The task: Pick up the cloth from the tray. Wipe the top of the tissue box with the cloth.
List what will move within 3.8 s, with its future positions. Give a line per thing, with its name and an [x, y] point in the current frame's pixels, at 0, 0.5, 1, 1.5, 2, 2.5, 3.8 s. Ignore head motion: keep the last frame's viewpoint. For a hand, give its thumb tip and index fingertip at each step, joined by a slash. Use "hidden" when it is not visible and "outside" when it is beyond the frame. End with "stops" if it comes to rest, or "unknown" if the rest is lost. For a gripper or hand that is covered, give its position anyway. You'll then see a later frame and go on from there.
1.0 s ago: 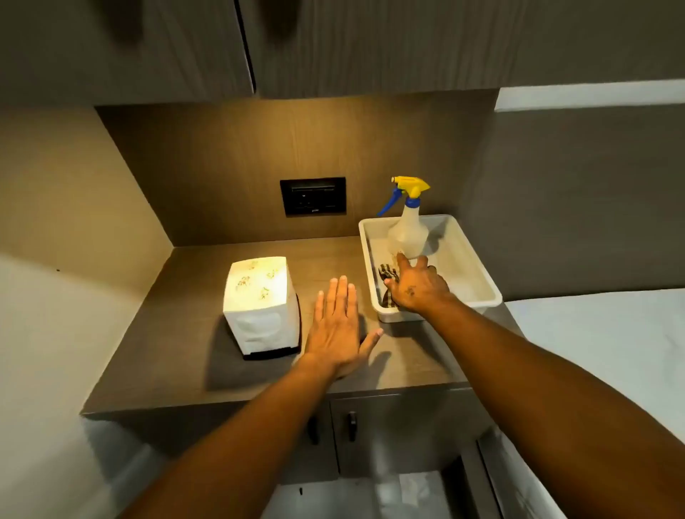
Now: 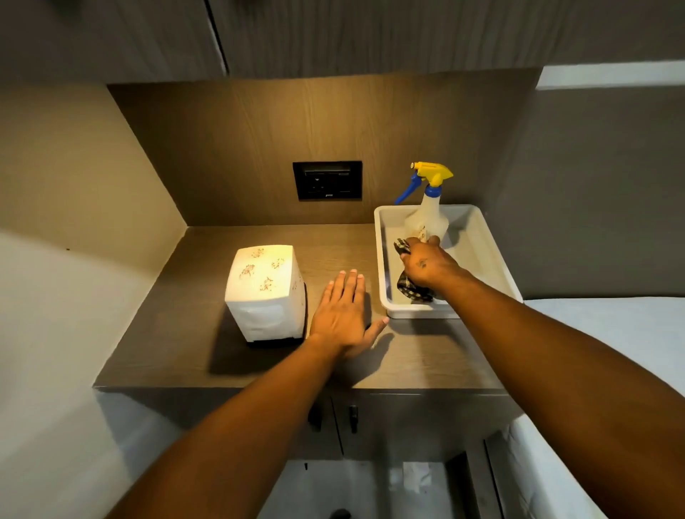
black and cream checkered cloth: [412, 273] [359, 242] [302, 258] [295, 260] [271, 247] [252, 250] [283, 249]
left hand: [387, 314]/[360, 272] [347, 270]/[308, 218] [266, 315]/[226, 244] [264, 321]/[252, 256] stops
right hand: [404, 253]/[411, 243] [345, 229]/[343, 215] [283, 249]/[286, 234] [281, 262]/[284, 245] [260, 251]/[264, 241] [243, 263]/[238, 246] [267, 251]/[275, 246]

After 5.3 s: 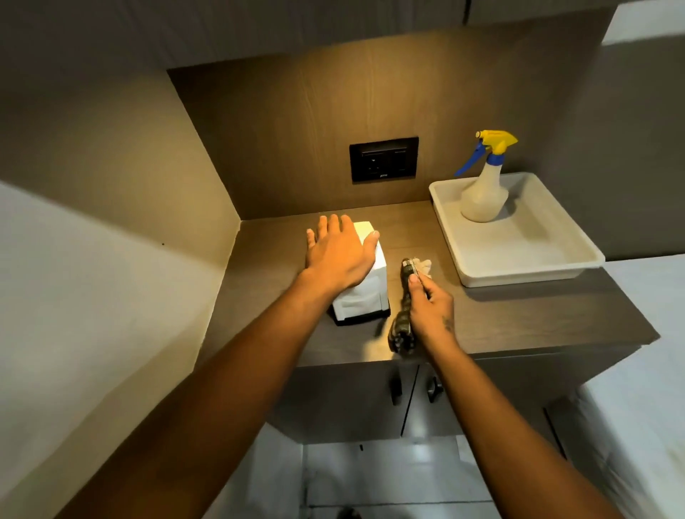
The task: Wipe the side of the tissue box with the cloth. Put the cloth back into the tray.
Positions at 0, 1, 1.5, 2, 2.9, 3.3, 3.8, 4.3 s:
black and cream checkered cloth: [408, 304] [373, 277] [377, 268] [377, 259] [370, 259] [378, 274] [458, 242] [480, 244]
left hand: [374, 230]/[343, 214] [363, 242]/[350, 216] [361, 242]/[351, 215] [363, 242]/[351, 214] [361, 241]/[350, 215] [362, 242]/[350, 215] [394, 231]/[375, 198] [453, 295]/[426, 267]
right hand: [415, 277]/[411, 271] [382, 259]/[385, 257] [385, 240]/[374, 248] [384, 232]/[373, 241] [382, 234]/[376, 231] [385, 251]/[373, 257] [464, 212]/[456, 213] [480, 224]/[485, 222]

